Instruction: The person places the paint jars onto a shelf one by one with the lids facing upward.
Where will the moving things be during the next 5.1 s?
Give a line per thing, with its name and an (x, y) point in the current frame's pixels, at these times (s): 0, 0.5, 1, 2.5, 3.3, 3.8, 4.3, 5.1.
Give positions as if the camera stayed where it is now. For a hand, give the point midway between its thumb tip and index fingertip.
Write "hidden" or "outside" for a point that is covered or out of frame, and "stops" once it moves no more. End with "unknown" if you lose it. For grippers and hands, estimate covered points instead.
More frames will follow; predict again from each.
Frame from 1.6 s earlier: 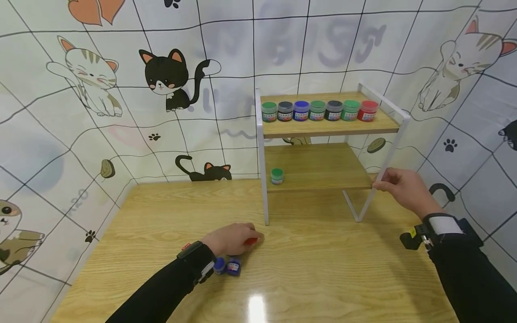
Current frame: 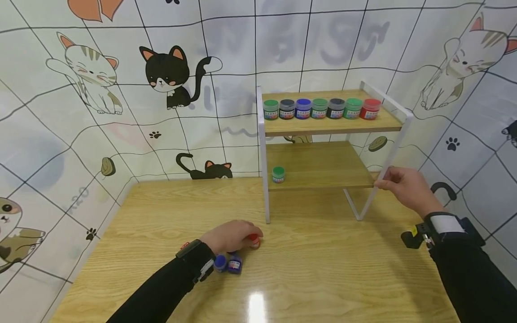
small red paint jar: (254, 240) (256, 240) (256, 241) (295, 223) (303, 185) (299, 178) (295, 179) (293, 176)
left hand: (263, 241) (264, 239) (262, 238) (301, 225) (307, 185) (303, 178) (295, 175) (299, 175)

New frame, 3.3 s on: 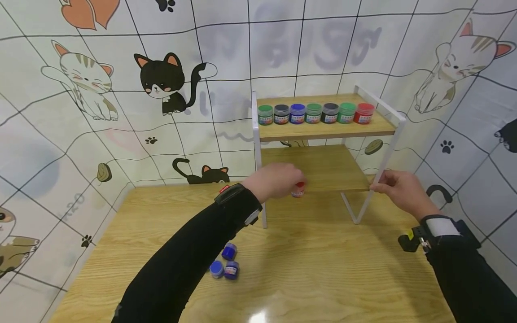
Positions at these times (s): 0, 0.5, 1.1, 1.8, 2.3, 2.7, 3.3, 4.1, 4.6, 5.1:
small red paint jar: (298, 189) (294, 182) (291, 183) (289, 181) stops
small blue paint jar: (229, 252) (229, 252) (229, 252) (229, 252) (229, 252) (229, 252) (229, 252) (229, 252) (229, 252) (236, 243)
left hand: (302, 189) (299, 182) (291, 179) (294, 179) (304, 203) (300, 227) (273, 241) (244, 244) stops

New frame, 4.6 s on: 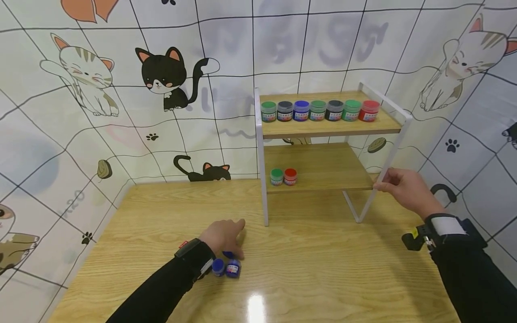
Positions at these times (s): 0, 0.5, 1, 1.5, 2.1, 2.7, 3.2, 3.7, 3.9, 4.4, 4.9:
small blue paint jar: (229, 254) (238, 242) (242, 242) (243, 239) (243, 239) (245, 238) (251, 239) (258, 241) (264, 242) (278, 238) (293, 229)
left hand: (245, 245) (248, 245) (249, 247) (252, 244) (251, 244) (253, 243) (257, 241) (266, 242) (271, 244) (285, 241) (301, 232)

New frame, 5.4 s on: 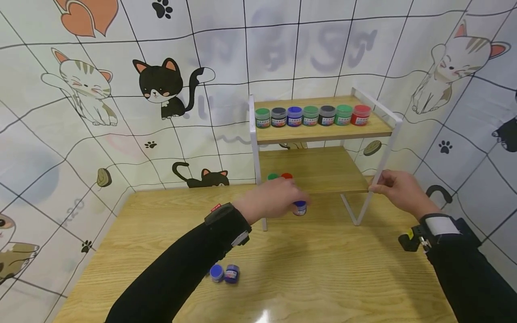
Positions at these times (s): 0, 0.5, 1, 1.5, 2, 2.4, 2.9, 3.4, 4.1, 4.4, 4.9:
small blue paint jar: (300, 207) (304, 187) (303, 181) stops
left hand: (306, 211) (311, 187) (310, 180) (307, 182) (307, 182) (310, 179) (310, 184) (308, 210) (284, 243) (268, 245) (250, 261)

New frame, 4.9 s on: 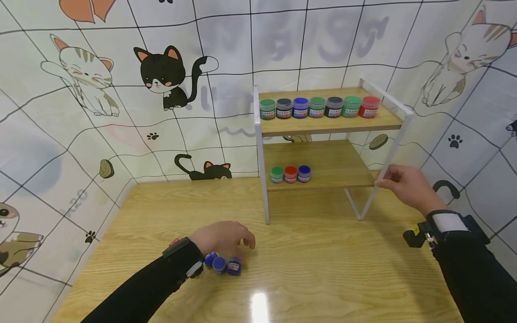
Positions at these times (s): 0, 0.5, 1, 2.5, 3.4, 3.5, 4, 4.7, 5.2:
small blue paint jar: (234, 266) (234, 266) (238, 263) (249, 255) (250, 252) (250, 250) (256, 243) (266, 235) (279, 225)
left hand: (252, 255) (245, 268) (247, 268) (257, 261) (257, 256) (257, 254) (263, 246) (273, 236) (286, 225)

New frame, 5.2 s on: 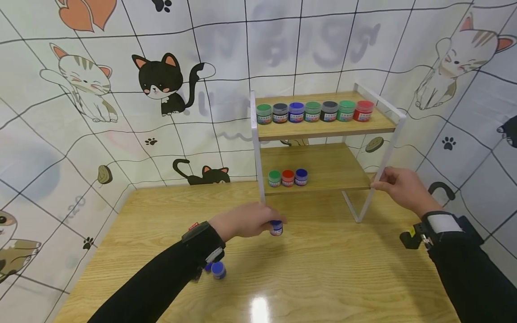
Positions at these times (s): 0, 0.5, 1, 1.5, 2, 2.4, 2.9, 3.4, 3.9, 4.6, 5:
small blue paint jar: (276, 228) (296, 210) (305, 191) (315, 176) stops
left hand: (284, 227) (303, 210) (312, 191) (322, 174) (325, 172) (324, 175) (324, 176) (325, 176) (325, 177) (318, 197) (311, 216)

